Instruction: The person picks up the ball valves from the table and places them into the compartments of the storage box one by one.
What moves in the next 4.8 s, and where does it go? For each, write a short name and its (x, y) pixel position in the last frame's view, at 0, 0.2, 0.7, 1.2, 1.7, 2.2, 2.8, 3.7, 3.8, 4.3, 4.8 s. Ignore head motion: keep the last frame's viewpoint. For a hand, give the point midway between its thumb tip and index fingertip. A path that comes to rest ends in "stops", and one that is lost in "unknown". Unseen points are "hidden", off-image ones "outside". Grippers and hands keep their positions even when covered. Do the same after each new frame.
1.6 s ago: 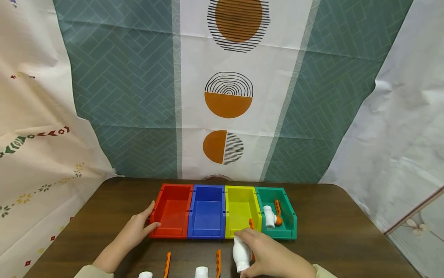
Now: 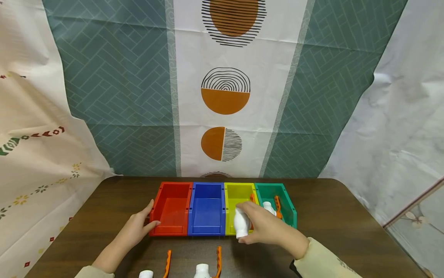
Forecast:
white ball valve with orange handle: (243, 222) (243, 220) (243, 213) (242, 212) (239, 211) (239, 211) (237, 212) (234, 212) stops
right hand: (235, 225) (235, 223) (236, 216) (235, 213) (232, 210) (234, 211) (232, 210) (230, 211) stops

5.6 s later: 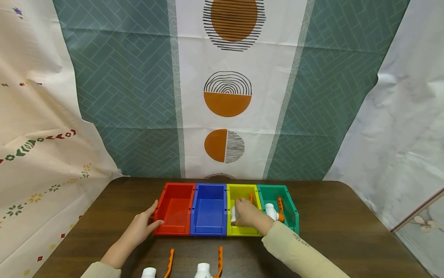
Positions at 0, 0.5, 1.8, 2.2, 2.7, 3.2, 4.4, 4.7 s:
right hand: (232, 215) (231, 214) (234, 211) (237, 208) (242, 206) (250, 204) (275, 207) (282, 207)

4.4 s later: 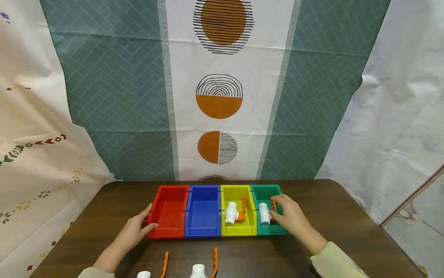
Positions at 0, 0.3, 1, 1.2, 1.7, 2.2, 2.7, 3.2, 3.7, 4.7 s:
left hand: (152, 216) (152, 216) (152, 216) (152, 216) (152, 215) (152, 215) (152, 215) (152, 214) (152, 214) (178, 236)
right hand: (268, 206) (275, 206) (282, 207) stops

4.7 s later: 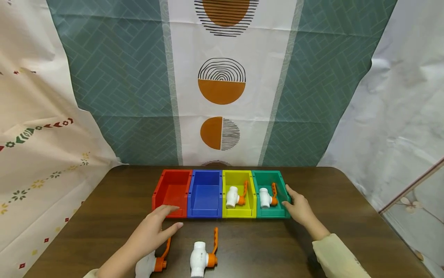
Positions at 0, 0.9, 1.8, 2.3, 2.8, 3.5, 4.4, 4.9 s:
white ball valve with orange handle: (203, 259) (203, 259) (202, 259) (204, 259) (205, 251) (203, 233) (200, 207) (200, 204)
left hand: (180, 218) (202, 260) (204, 263) (204, 263) (204, 254) (203, 236) (198, 210) (196, 207)

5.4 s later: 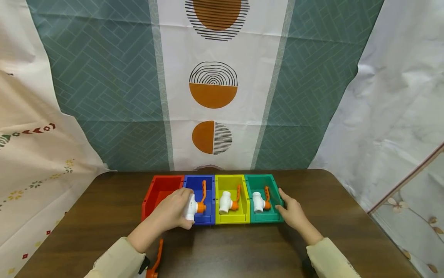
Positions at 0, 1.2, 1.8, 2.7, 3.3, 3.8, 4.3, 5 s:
left hand: (191, 209) (195, 202) (197, 202) (198, 202) (197, 203) stops

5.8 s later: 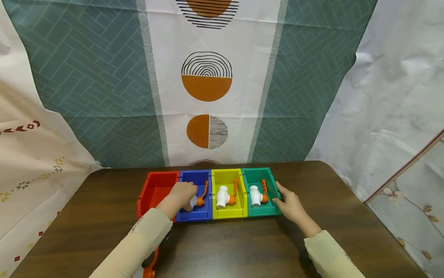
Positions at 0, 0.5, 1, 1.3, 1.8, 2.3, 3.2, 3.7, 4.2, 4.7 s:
left hand: (190, 203) (191, 202) (192, 204) (194, 203) (198, 196) (193, 195) (180, 204) (170, 215) (158, 227) (149, 238)

